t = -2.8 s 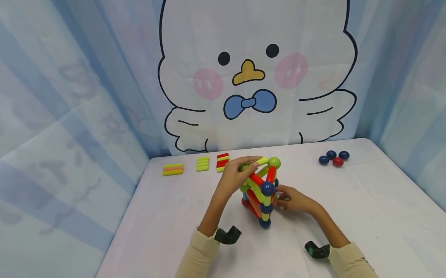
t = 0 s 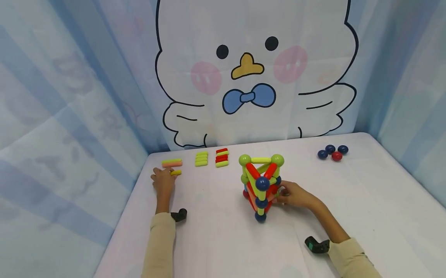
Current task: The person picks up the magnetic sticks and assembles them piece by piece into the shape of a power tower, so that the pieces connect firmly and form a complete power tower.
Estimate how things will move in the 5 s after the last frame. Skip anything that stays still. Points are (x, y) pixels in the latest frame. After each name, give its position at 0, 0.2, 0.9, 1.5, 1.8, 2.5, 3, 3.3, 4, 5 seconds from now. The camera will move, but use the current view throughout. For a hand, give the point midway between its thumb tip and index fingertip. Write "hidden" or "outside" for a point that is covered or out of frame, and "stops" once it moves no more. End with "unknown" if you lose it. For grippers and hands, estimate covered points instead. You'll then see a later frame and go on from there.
magnetic stick-and-ball tower: (261, 188) (261, 188) (261, 188) (261, 188) (261, 188) (261, 188) (261, 185) (262, 179) (262, 173) (254, 180)
short lime green stick: (201, 164) (201, 164) (206, 166) (241, 147) (243, 148) (277, 147) stops
short lime green stick: (222, 164) (222, 164) (222, 164) hidden hidden (224, 164) (226, 168) (230, 157) (246, 149) (241, 141)
left hand: (175, 173) (179, 168) (211, 166) (242, 147) (245, 147) (223, 164) (226, 169) (230, 158) (247, 151) (207, 162)

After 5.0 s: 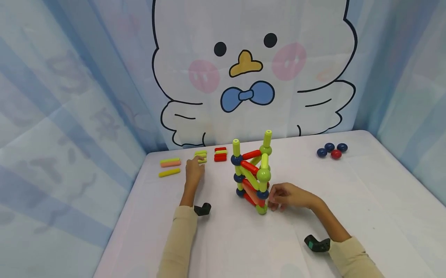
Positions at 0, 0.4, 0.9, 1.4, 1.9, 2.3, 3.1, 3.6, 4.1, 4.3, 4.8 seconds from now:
short lime green stick: (201, 161) (203, 165) (218, 163) (239, 156) (245, 160) (243, 160) (237, 158) stops
dark blue magnetic ball: (322, 153) (322, 153) (322, 153) (322, 153) (322, 153) (322, 153) (322, 153) (322, 153) (315, 158) (309, 158) (284, 129)
left hand: (206, 161) (205, 165) (220, 163) (240, 156) (248, 160) (248, 161) (251, 172) (255, 173) (248, 167) (248, 166) (246, 163)
right hand: (271, 197) (266, 183) (262, 190) (262, 187) (262, 187) (262, 187) (269, 188) (312, 150) (311, 158) (304, 156) (284, 128)

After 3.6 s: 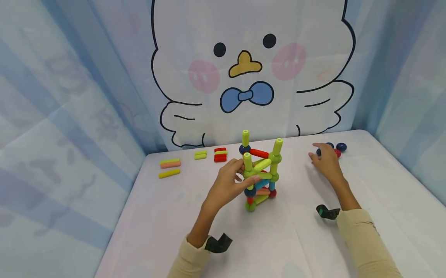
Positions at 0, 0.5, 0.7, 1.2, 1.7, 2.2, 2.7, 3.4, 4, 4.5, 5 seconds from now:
dark blue magnetic ball: (320, 152) (315, 158) (309, 158) (285, 130) (258, 123) (249, 133) stops
red magnetic ball: (338, 154) (338, 154) (338, 154) (338, 154) (338, 154) (338, 154) (336, 154) (333, 155) (325, 158) (304, 137) (285, 140)
left hand: (256, 173) (249, 168) (248, 166) (246, 164) (246, 164) (246, 165) (238, 165) (245, 171) (256, 178) stops
right hand: (311, 150) (311, 157) (304, 156) (284, 128) (261, 123) (261, 123) (311, 136) (332, 153) (323, 154) (305, 135) (286, 136)

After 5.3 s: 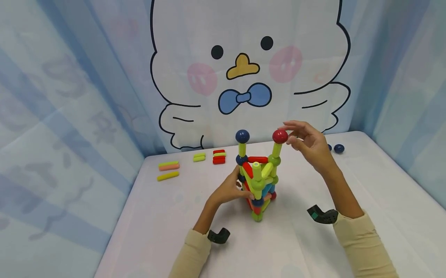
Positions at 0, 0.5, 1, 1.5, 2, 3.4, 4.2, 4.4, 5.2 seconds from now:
dark blue magnetic ball: (329, 148) (329, 148) (321, 154) (303, 138) (282, 141) (276, 149) stops
long yellow stick: (168, 176) (168, 176) (168, 176) (168, 176) (168, 176) (169, 176) (208, 160) (224, 148) (253, 145)
left hand: (254, 177) (252, 175) (255, 176) (255, 177) (255, 177) (171, 179) (209, 159) (224, 149) (249, 146)
right hand: (289, 133) (320, 139) (318, 152) (301, 137) (283, 141) (268, 141) (266, 144) (266, 144) (264, 140)

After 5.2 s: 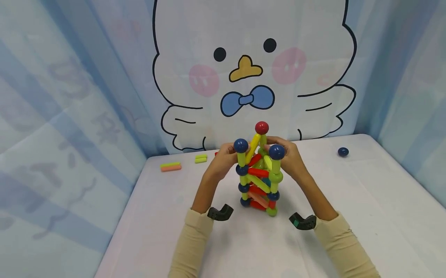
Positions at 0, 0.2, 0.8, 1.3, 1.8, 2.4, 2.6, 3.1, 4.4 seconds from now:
magnetic stick-and-ball tower: (260, 180) (259, 180) (260, 179) (267, 177) (275, 180) (272, 183) (270, 184) stops
long yellow stick: (252, 149) (252, 148) (275, 151) stops
long peach stick: (171, 168) (171, 168) (171, 168) (173, 168) (173, 175) (211, 162) (230, 157) (250, 157) (244, 160)
left hand: (250, 150) (249, 149) (225, 158) (178, 169) (177, 174) (212, 157) (230, 152) (253, 153) (228, 154)
right hand: (265, 144) (264, 144) (264, 149) (280, 149) (286, 162) (282, 173) (281, 174) (281, 175) (277, 176)

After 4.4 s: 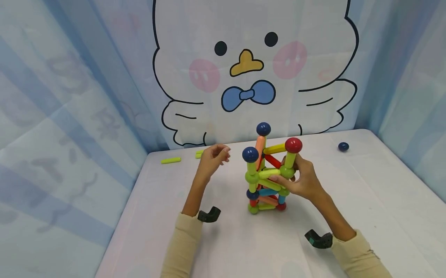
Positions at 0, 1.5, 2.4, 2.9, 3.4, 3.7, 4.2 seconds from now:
magnetic stick-and-ball tower: (268, 178) (249, 185) (248, 186) (247, 186) (247, 186) (250, 185) (254, 184)
long lime green stick: (171, 161) (203, 164) (237, 172) (238, 172) (245, 173) stops
left hand: (229, 149) (205, 161) (239, 172) (240, 170) (215, 163) (211, 159) (219, 159)
right hand: (277, 171) (258, 194) (257, 193) (258, 194) (258, 193) (264, 191) (272, 187)

